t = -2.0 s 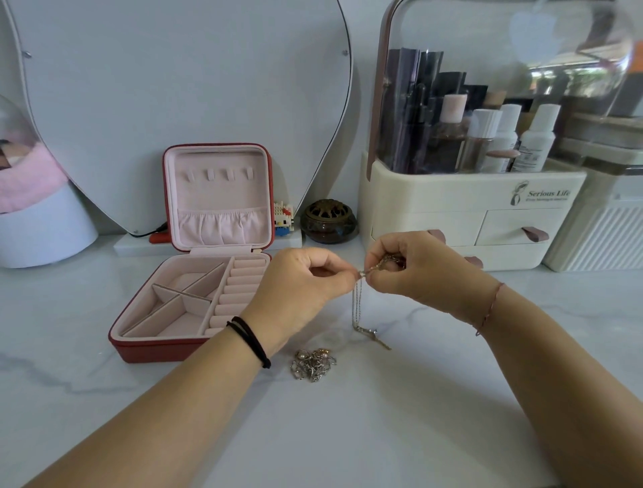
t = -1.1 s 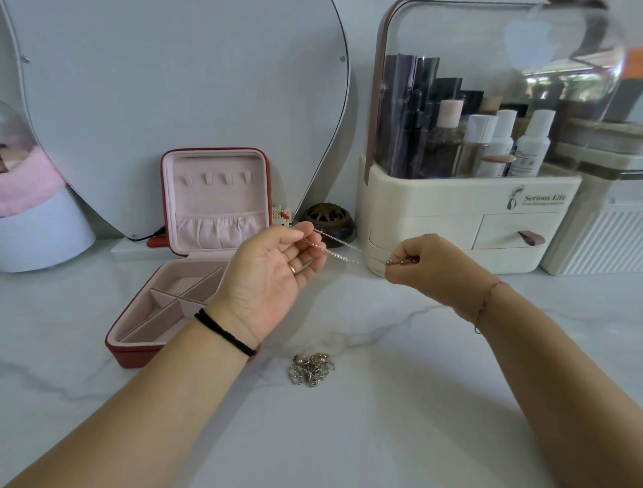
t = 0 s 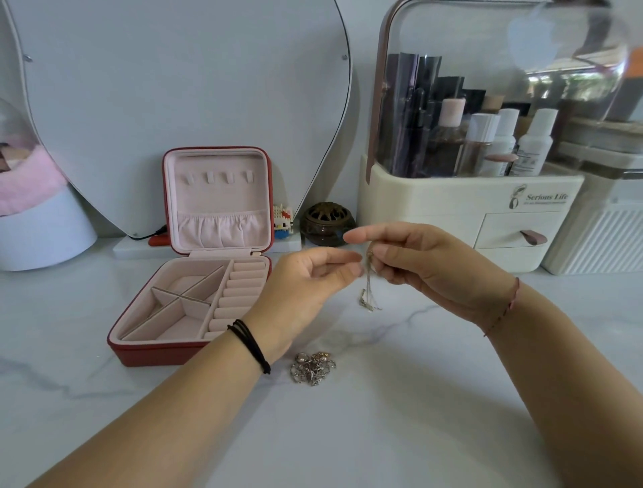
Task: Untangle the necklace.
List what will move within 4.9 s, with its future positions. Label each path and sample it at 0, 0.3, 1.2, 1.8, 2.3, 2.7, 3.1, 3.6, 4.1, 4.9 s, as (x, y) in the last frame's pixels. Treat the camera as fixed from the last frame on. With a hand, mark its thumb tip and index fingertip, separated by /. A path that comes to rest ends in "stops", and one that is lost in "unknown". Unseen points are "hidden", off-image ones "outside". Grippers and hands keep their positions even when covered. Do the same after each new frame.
tangled thin chain necklace with pendants: (368, 277) (364, 282) (358, 283) (363, 279) (360, 280) (358, 281) (356, 277) (357, 280) (359, 284) (358, 289)
left hand: (359, 264)/(364, 256) (360, 267)/(365, 265) (356, 261)/(360, 270) (359, 266)/(365, 266) (358, 264)/(361, 268) (352, 265)/(357, 270) (342, 258)/(351, 264) (358, 262)/(359, 261) (360, 267)/(362, 267) (356, 270)/(361, 270)
right hand: (372, 251)/(345, 242) (367, 255)/(356, 243) (355, 269)/(357, 271) (360, 265)/(361, 269) (361, 264)/(362, 267) (361, 262)/(358, 264) (363, 255)/(363, 259) (359, 265)/(362, 267) (362, 266)/(363, 271) (360, 276)/(348, 278)

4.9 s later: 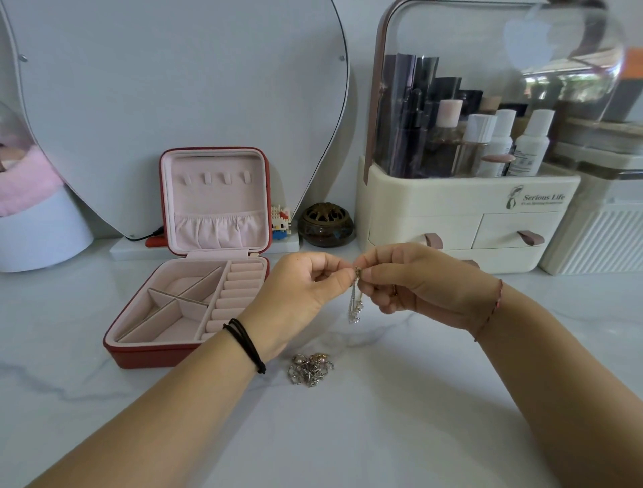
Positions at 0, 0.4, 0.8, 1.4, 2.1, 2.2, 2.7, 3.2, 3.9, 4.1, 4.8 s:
tangled thin chain necklace with pendants: (356, 290) (356, 288) (359, 288) (360, 286) (358, 290) (359, 289) (354, 291) (370, 281) (372, 292) (369, 292) (354, 292)
left hand: (353, 271)/(358, 271) (355, 270)/(356, 275) (353, 266)/(355, 274) (362, 271)/(366, 272) (360, 283)/(367, 284) (367, 287)/(368, 286) (351, 266)/(359, 270) (354, 274)/(364, 288) (321, 232)/(334, 256) (334, 241)/(346, 265) (354, 266)/(356, 263)
right hand: (358, 276)/(345, 279) (358, 275)/(354, 277) (362, 267)/(361, 272) (361, 268)/(360, 273) (362, 274)/(362, 280) (356, 272)/(361, 277) (355, 274)/(351, 278) (377, 251)/(383, 257) (382, 240)/(371, 247) (376, 244)/(353, 244) (365, 259)/(348, 256)

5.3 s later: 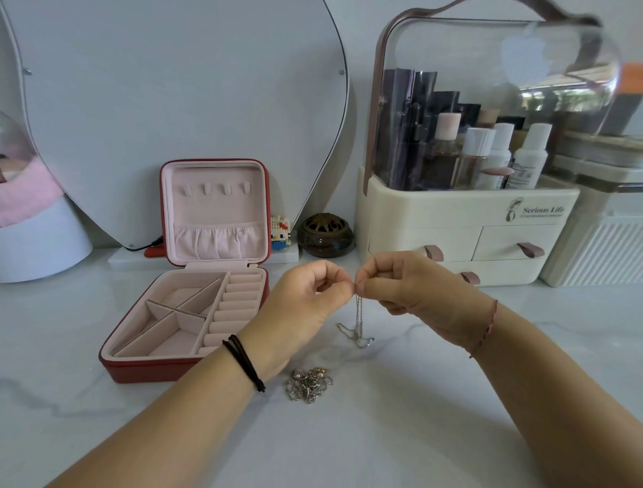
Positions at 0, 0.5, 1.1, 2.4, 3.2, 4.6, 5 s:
tangled thin chain necklace with pendants: (359, 309) (355, 310) (359, 270) (358, 299) (354, 303) (356, 303) (361, 307)
left hand: (353, 285)/(357, 286) (350, 291)/(360, 276) (308, 268)/(314, 269) (360, 280)/(363, 275) (349, 282)/(355, 285) (363, 291)/(364, 284) (367, 292)/(372, 288)
right hand: (352, 289)/(354, 291) (352, 289)/(356, 290) (398, 240)/(419, 244) (367, 275)/(374, 266) (358, 282)/(362, 286) (366, 272)/(360, 267) (364, 273)/(357, 270)

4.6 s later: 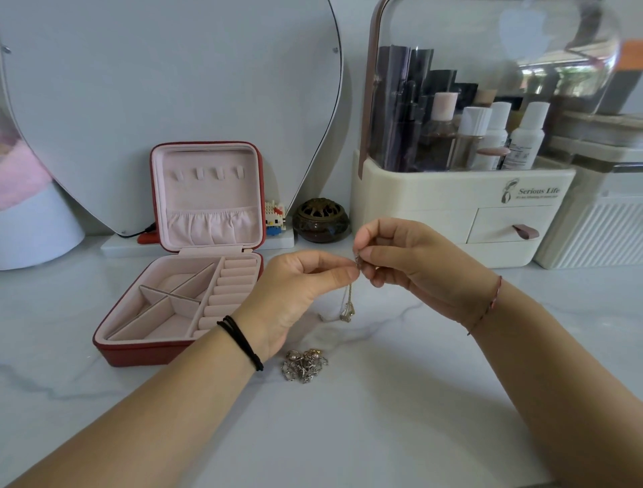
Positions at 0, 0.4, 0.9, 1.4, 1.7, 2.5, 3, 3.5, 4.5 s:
tangled thin chain necklace with pendants: (351, 285) (355, 288) (349, 288) (348, 289) (351, 288) (349, 291) (361, 292) (358, 291) (355, 295)
left hand: (357, 272)/(358, 266) (362, 274)/(367, 269) (354, 268)/(357, 274) (349, 265)/(350, 266) (346, 265)/(349, 266) (348, 269)/(339, 258) (341, 268)/(344, 254) (359, 267)/(361, 265) (352, 267)/(354, 275)
right hand: (361, 254)/(354, 249) (358, 255)/(351, 252) (362, 258)/(354, 254) (351, 266)/(347, 271) (356, 265)/(359, 271) (349, 271)/(350, 274) (361, 264)/(379, 272) (357, 264)/(359, 273) (352, 276)/(355, 277)

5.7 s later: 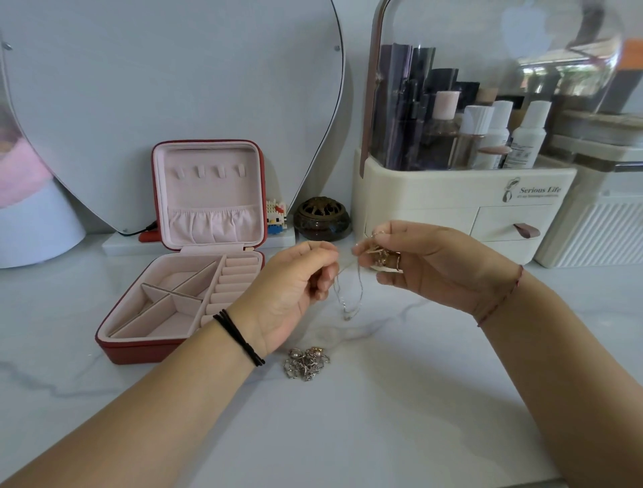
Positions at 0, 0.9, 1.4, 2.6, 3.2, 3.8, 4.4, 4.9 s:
tangled thin chain necklace with pendants: (358, 274) (360, 268) (361, 276) (352, 284) (349, 283) (353, 285) stops
left hand: (337, 255)/(339, 252) (294, 231)/(297, 227) (338, 255)/(343, 253) (356, 266)/(356, 260) (351, 265)/(351, 262) (353, 271)/(357, 268) (360, 268)/(364, 260) (356, 269)/(360, 268)
right hand: (373, 243)/(370, 243) (387, 250)/(390, 256) (378, 246)/(360, 241) (353, 253)/(353, 249) (353, 268)/(350, 265) (354, 265)/(353, 270) (361, 265)/(360, 270) (361, 270)/(360, 276)

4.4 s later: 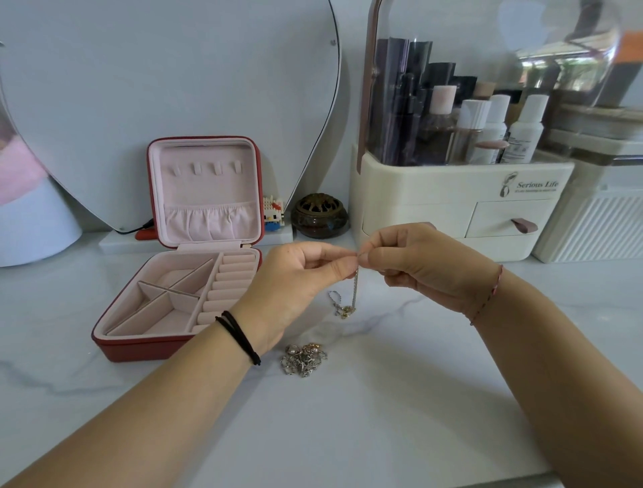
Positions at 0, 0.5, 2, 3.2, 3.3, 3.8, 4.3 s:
tangled thin chain necklace with pendants: (356, 284) (352, 285) (353, 286) (353, 268) (353, 263) (362, 250) (356, 263)
left hand: (357, 264)/(361, 256) (353, 265)/(356, 264) (357, 277)/(363, 277) (336, 261)/(340, 268) (339, 254)/(339, 266) (306, 217)/(300, 238) (322, 243)/(337, 262)
right hand: (358, 261)/(357, 266) (358, 266)/(357, 272) (354, 264)/(354, 267) (379, 235)/(384, 242) (383, 226)/(389, 234) (387, 236)/(397, 238) (380, 229)/(381, 237)

